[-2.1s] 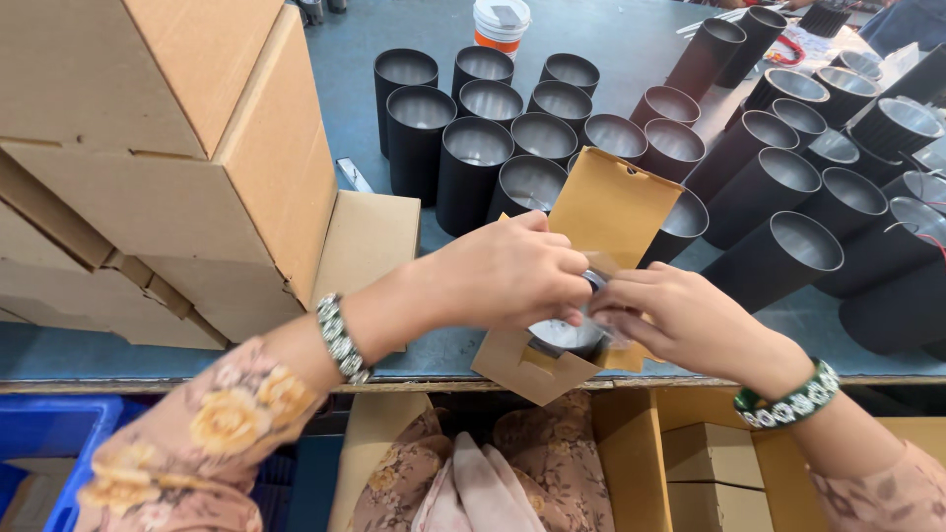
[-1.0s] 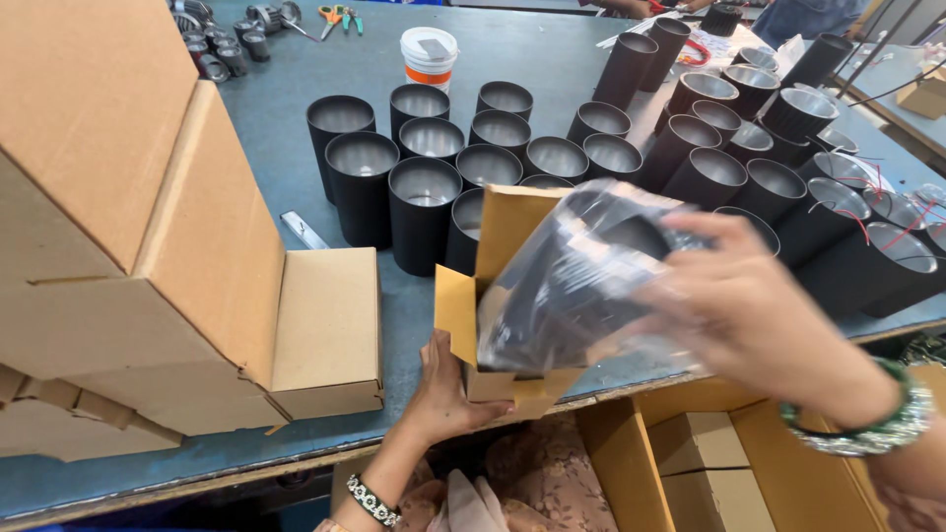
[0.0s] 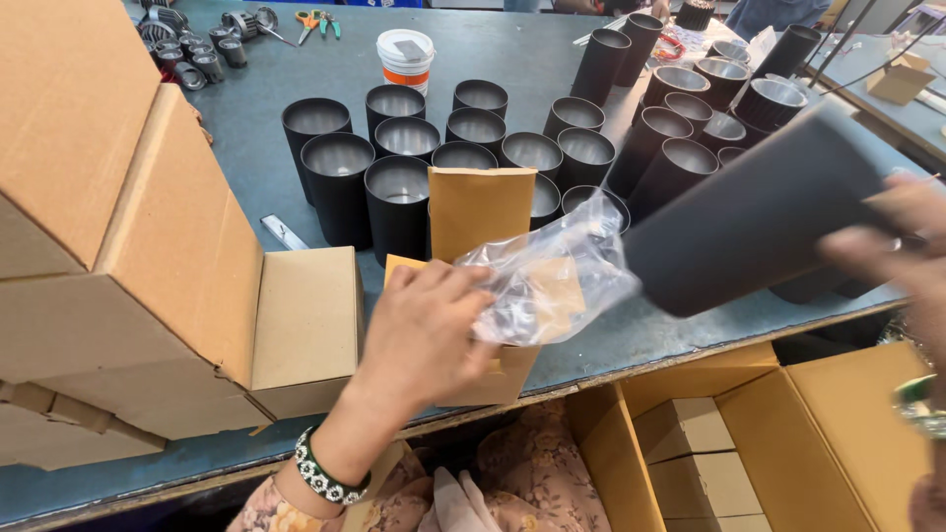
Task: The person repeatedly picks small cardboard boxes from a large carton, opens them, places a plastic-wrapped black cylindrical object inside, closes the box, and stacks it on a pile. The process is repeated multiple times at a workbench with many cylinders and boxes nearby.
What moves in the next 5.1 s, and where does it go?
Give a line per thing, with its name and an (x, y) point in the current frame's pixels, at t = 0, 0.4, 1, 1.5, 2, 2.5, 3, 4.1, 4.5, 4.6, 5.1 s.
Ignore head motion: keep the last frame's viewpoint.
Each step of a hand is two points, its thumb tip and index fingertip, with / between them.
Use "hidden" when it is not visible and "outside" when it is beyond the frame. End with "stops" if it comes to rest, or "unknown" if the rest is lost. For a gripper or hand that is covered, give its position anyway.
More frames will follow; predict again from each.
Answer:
small cardboard box: (480, 347) (480, 347) (480, 347) (489, 310) (497, 326) (501, 326) (500, 332) (518, 391) (325, 330) (332, 324) (290, 293)
black cylinder: (754, 214) (607, 286) (587, 252) stops
clear plastic bag: (550, 281) (515, 290) (499, 316) hidden hidden hidden hidden hidden hidden hidden hidden
left hand: (483, 328)/(483, 298) (494, 336)/(487, 335) (407, 293)/(393, 253) (543, 368)/(513, 291) (533, 374)/(504, 337) (524, 398)/(488, 329) (491, 388)/(479, 352) (487, 462)/(511, 380) (366, 421)/(245, 428) (367, 431)/(262, 419) (351, 470)/(328, 427)
right hand: (782, 271)/(808, 239) (609, 307)/(617, 287) (577, 305)/(577, 284) (525, 292)/(518, 238) (556, 308)/(546, 281) (547, 368)/(530, 342) (516, 403)/(525, 367) (566, 440)/(574, 439) (481, 453)/(484, 395) (432, 480)/(433, 388) (351, 385)/(360, 316)

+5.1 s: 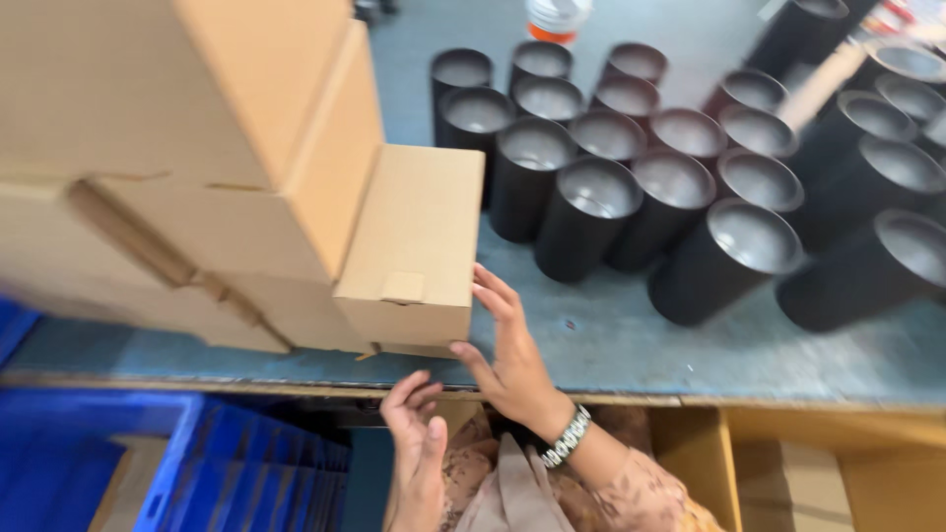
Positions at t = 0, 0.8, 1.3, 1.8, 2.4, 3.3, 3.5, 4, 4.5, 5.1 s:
small cardboard box: hidden hidden hidden hidden outside (663, 345) (663, 339) (667, 344) (628, 321) (640, 333)
left hand: (435, 420)/(419, 374) (573, 508)/(582, 486) (593, 524)/(603, 500) (568, 523)/(577, 497) (537, 468)/(545, 444) (627, 404)/(628, 314) (639, 396)/(614, 313) (616, 374)/(604, 366) (612, 397)/(608, 385) (604, 397)/(610, 382)
right hand: (451, 343)/(472, 279) outside outside outside outside (692, 404)/(670, 269) (702, 397)/(665, 262) (722, 390)/(684, 256) (621, 344)/(628, 243) (765, 202)/(761, 156)

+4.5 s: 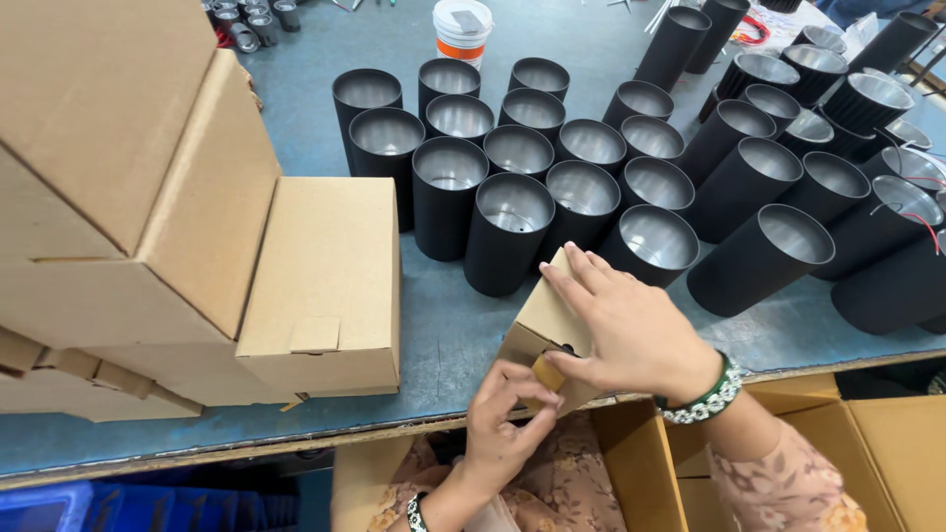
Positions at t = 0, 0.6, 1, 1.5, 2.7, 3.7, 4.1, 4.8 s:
small cardboard box: (559, 332) (572, 341) (588, 345) (568, 339) (578, 335) (572, 340) (568, 336) (547, 343)
black cylinder: hidden hidden hidden (579, 312) (579, 312) (579, 312) (579, 312) (543, 311)
clear plastic bag: hidden (587, 352) (587, 352) (587, 352) (607, 313) (591, 312) (568, 295) (547, 309)
left hand: (553, 408)/(548, 397) (545, 409)/(549, 394) (569, 348)/(568, 307) (521, 262)/(517, 243) (551, 329)/(565, 304) (582, 310)/(584, 317) (596, 208)/(644, 162) (543, 358)/(542, 341)
right hand: (554, 358)/(549, 260) (665, 208)/(657, 166) (663, 251)/(667, 224) (617, 401)/(602, 317) (677, 335)/(673, 307) (695, 326)/(701, 304) (620, 356)/(656, 290) (525, 376)/(562, 317)

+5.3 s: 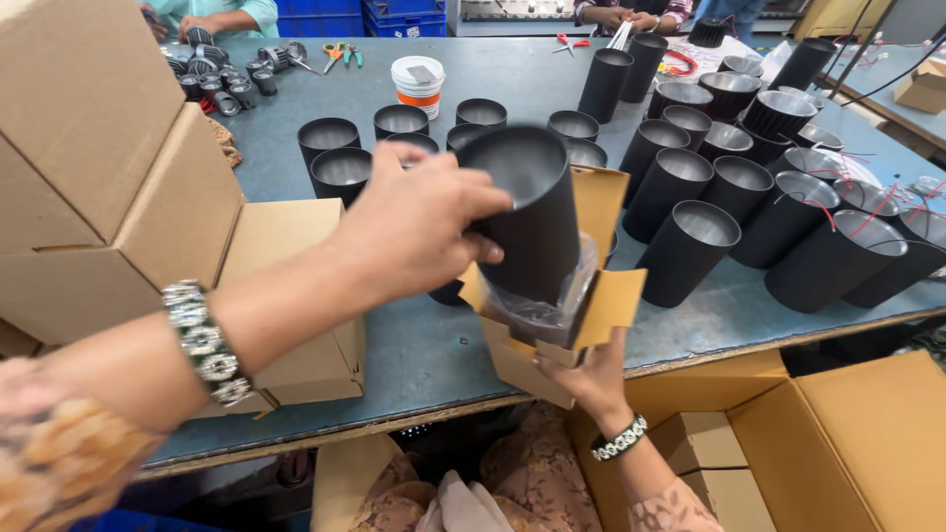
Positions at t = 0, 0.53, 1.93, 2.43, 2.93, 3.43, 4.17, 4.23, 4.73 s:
small cardboard box: (547, 332) (679, 339) (538, 347) (521, 327) (518, 333) (516, 328) (515, 320) (510, 317) (507, 315)
black cylinder: (525, 214) (502, 284) (523, 129) stops
clear plastic bag: (544, 307) (705, 300) (550, 302) (535, 348) (522, 339) (508, 331) hidden hidden hidden
left hand: (493, 260)/(506, 215) (502, 309)/(511, 281) (537, 339)/(547, 247) (528, 391)/(526, 356) (510, 297)/(509, 298) (491, 346)/(467, 288) (532, 391)/(518, 324) (526, 396)/(501, 322) (484, 344)/(484, 324)
right hand: (537, 360)/(592, 294) (663, 362)/(739, 337) (536, 386)/(557, 337) (527, 380)/(583, 303) (524, 379)/(552, 315) (520, 376)/(546, 316) (601, 264)/(592, 222) (568, 288)/(564, 256) (520, 348)/(519, 328)

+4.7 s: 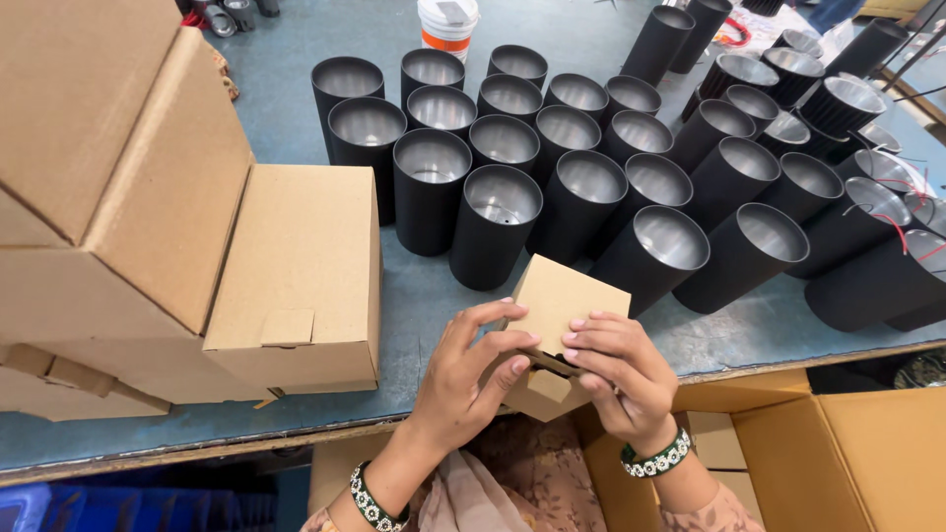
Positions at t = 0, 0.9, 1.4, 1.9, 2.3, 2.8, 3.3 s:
small cardboard box: (562, 332) (565, 327) (564, 327) (564, 324) (551, 339) (550, 324) (577, 313)
left hand: (531, 362)/(531, 337) (547, 383)/(524, 351) (552, 371)/(526, 348) (545, 368)/(528, 331) (511, 426)/(503, 396) (492, 479)/(489, 462) (467, 478)/(467, 460)
right hand: (575, 373)/(573, 348) (550, 404)/(581, 372) (553, 389)/(585, 371) (558, 365)/(596, 350) (596, 384)/(617, 286) (577, 330)/(540, 250) (620, 345)/(615, 233)

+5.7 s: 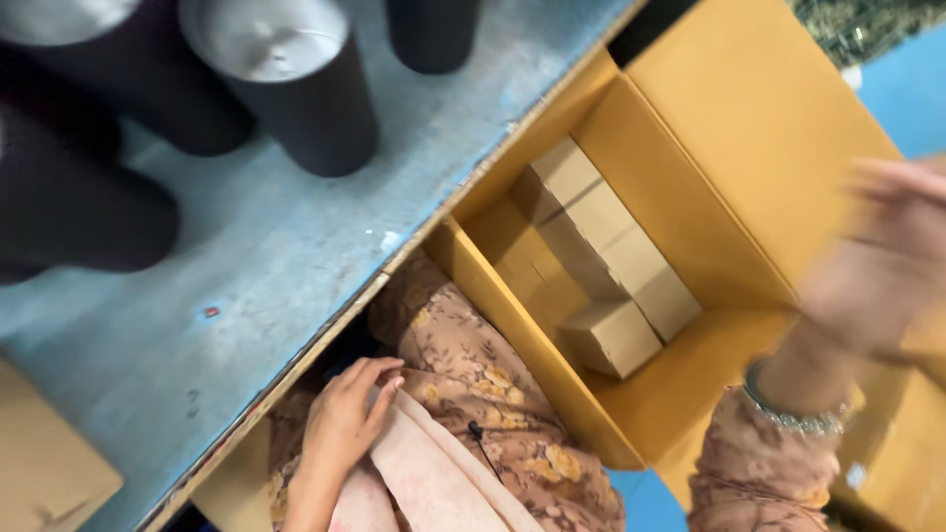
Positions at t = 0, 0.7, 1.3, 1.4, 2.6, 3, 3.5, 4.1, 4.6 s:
small cardboard box: (610, 337) (603, 325) (615, 244) (564, 245) (182, 302) (198, 302) (189, 317) (217, 302) (246, 306)
left hand: (398, 386)/(395, 367) (395, 395)/(394, 378) (352, 411)/(350, 396) (348, 416)/(345, 399) (252, 304)/(196, 298) (245, 293)/(173, 296) (234, 298)/(228, 288) (246, 301)/(241, 289) (236, 304)/(214, 287)

